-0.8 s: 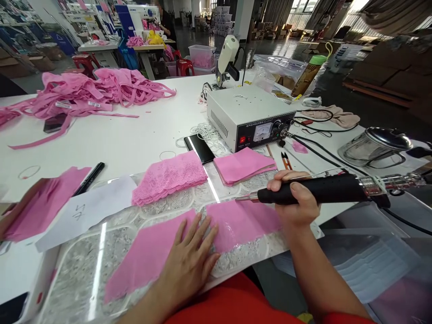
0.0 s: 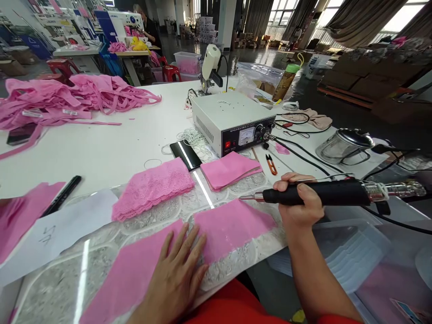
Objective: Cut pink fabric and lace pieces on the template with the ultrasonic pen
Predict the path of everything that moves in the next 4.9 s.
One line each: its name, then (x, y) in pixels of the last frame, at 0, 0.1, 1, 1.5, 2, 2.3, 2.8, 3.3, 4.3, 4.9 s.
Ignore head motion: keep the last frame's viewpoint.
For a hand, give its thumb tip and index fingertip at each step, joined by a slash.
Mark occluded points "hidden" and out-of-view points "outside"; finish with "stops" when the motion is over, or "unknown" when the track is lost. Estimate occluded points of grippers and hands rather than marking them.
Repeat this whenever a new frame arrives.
black ultrasonic pen: (327, 193) (326, 192) (302, 195) (309, 192) (354, 205) (350, 204) (378, 209) (411, 224) (386, 223) (391, 234)
right hand: (299, 187)/(293, 184) (297, 187)/(291, 183) (274, 193)/(268, 189) (283, 189)/(277, 186) (316, 198)/(310, 192) (314, 197)/(307, 192) (335, 200)/(327, 195) (358, 211)/(348, 206) (358, 211)/(350, 203) (371, 216)/(365, 208)

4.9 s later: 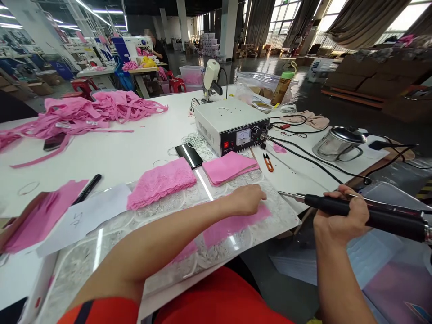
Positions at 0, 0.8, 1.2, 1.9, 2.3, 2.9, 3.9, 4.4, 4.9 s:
black ultrasonic pen: (368, 214) (361, 221) (305, 211) stops
pink lace-and-fabric panel: (233, 224) (233, 222) (193, 229) (147, 251) (147, 258) (105, 273) (72, 226) (63, 218) (37, 235)
left hand: (255, 204)/(261, 205) (261, 209)/(261, 210) (178, 222)/(186, 218) (110, 274)/(114, 281) (108, 302)/(115, 301) (88, 272)/(89, 278) (71, 250)/(71, 248) (111, 221)/(114, 221) (138, 197)/(136, 201)
right hand: (352, 201)/(347, 194) (320, 216)/(336, 207) (250, 254)/(248, 247) (199, 244)/(190, 250) (198, 254)/(187, 256) (174, 245)/(180, 251) (127, 215)/(130, 217) (159, 186)/(157, 188) (167, 190)/(168, 191)

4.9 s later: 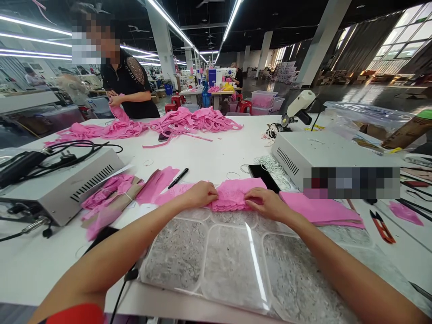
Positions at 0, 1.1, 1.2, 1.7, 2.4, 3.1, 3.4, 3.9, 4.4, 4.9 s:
sheer pink lace piece: (236, 191) (209, 248) (211, 244) stops
sheer pink lace piece: hidden hidden hidden hidden hidden (234, 192) (232, 188) (251, 174) (299, 245) (299, 255)
left hand: (220, 196)/(216, 198) (179, 241)/(178, 248) (193, 223)/(194, 228) (220, 207)/(218, 204) (221, 200)/(221, 194) (221, 192)/(220, 187) (223, 198)/(226, 193) (252, 187)/(247, 193) (274, 249)/(273, 254) (289, 217)/(289, 222)
right hand: (246, 201)/(244, 202) (239, 243)/(229, 240) (239, 219)/(231, 216) (237, 202)/(231, 201) (229, 202)/(226, 198) (225, 192)/(231, 200) (232, 185)/(233, 188) (262, 169)/(267, 170) (353, 265)/(362, 277) (350, 232)/(347, 235)

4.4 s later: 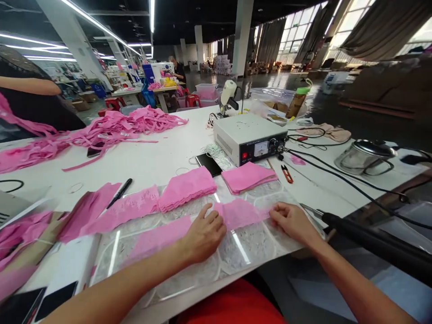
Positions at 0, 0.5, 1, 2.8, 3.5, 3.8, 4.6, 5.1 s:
plain pink fabric piece: hidden hidden hidden (243, 174) (244, 174) (246, 174) (239, 218) (239, 222)
left hand: (219, 227)/(219, 232) (226, 195)/(228, 199) (238, 186)/(236, 181) (239, 181)/(236, 179) (242, 180)/(235, 178) (244, 177)/(240, 172) (221, 232)/(221, 240) (221, 242)/(221, 248)
right hand: (269, 213)/(275, 219) (266, 189)/(265, 192) (254, 180)/(249, 181) (250, 181)/(246, 182) (250, 178)/(248, 183) (250, 178)/(247, 181) (269, 223)/(260, 224) (277, 226)/(263, 227)

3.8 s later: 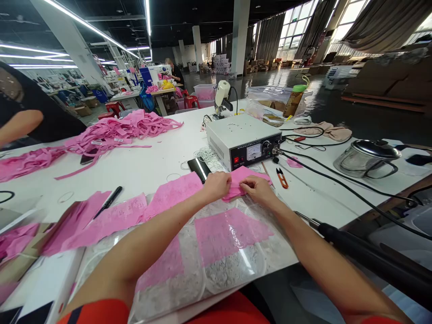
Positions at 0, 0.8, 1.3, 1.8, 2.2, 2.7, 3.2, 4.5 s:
plain pink fabric piece: (238, 180) (225, 231) (224, 236) (224, 237) (223, 240) (219, 230) (140, 244) (137, 271)
left hand: (235, 184)/(231, 178) (206, 246)/(207, 254) (208, 257)/(207, 262) (205, 259)/(207, 266) (201, 250)/(202, 258) (199, 247)/(199, 253) (149, 220)/(163, 243) (120, 277)/(119, 284)
right hand: (241, 185)/(239, 187) (258, 235)/(249, 236) (267, 238)/(252, 239) (265, 241)/(251, 239) (260, 247)/(245, 238) (253, 227)/(247, 228) (150, 250)/(148, 258) (182, 233)/(182, 240)

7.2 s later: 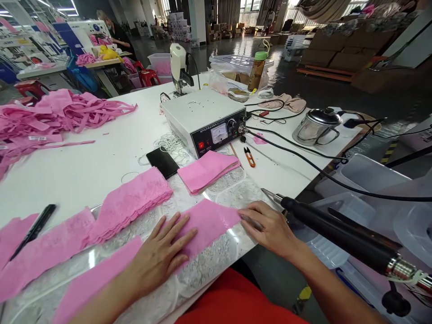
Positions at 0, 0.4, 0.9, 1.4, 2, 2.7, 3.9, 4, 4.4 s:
black ultrasonic pen: (348, 238) (348, 238) (348, 238) (352, 228) (331, 216) (325, 213) (237, 258) (224, 265) (192, 289)
left hand: (187, 252)/(198, 230) (187, 253)/(199, 230) (210, 238)/(222, 222) (217, 239)/(230, 222) (219, 242)/(230, 223) (219, 242)/(231, 223) (158, 274)/(181, 258) (161, 275)/(182, 260) (163, 278)/(183, 262)
right hand: (246, 218)/(238, 213) (248, 214)/(240, 215) (283, 229)/(280, 226) (323, 209)/(336, 196) (317, 212)/(306, 203) (304, 209)/(298, 204) (253, 252)/(242, 235) (238, 262)/(229, 242) (206, 283)/(198, 262)

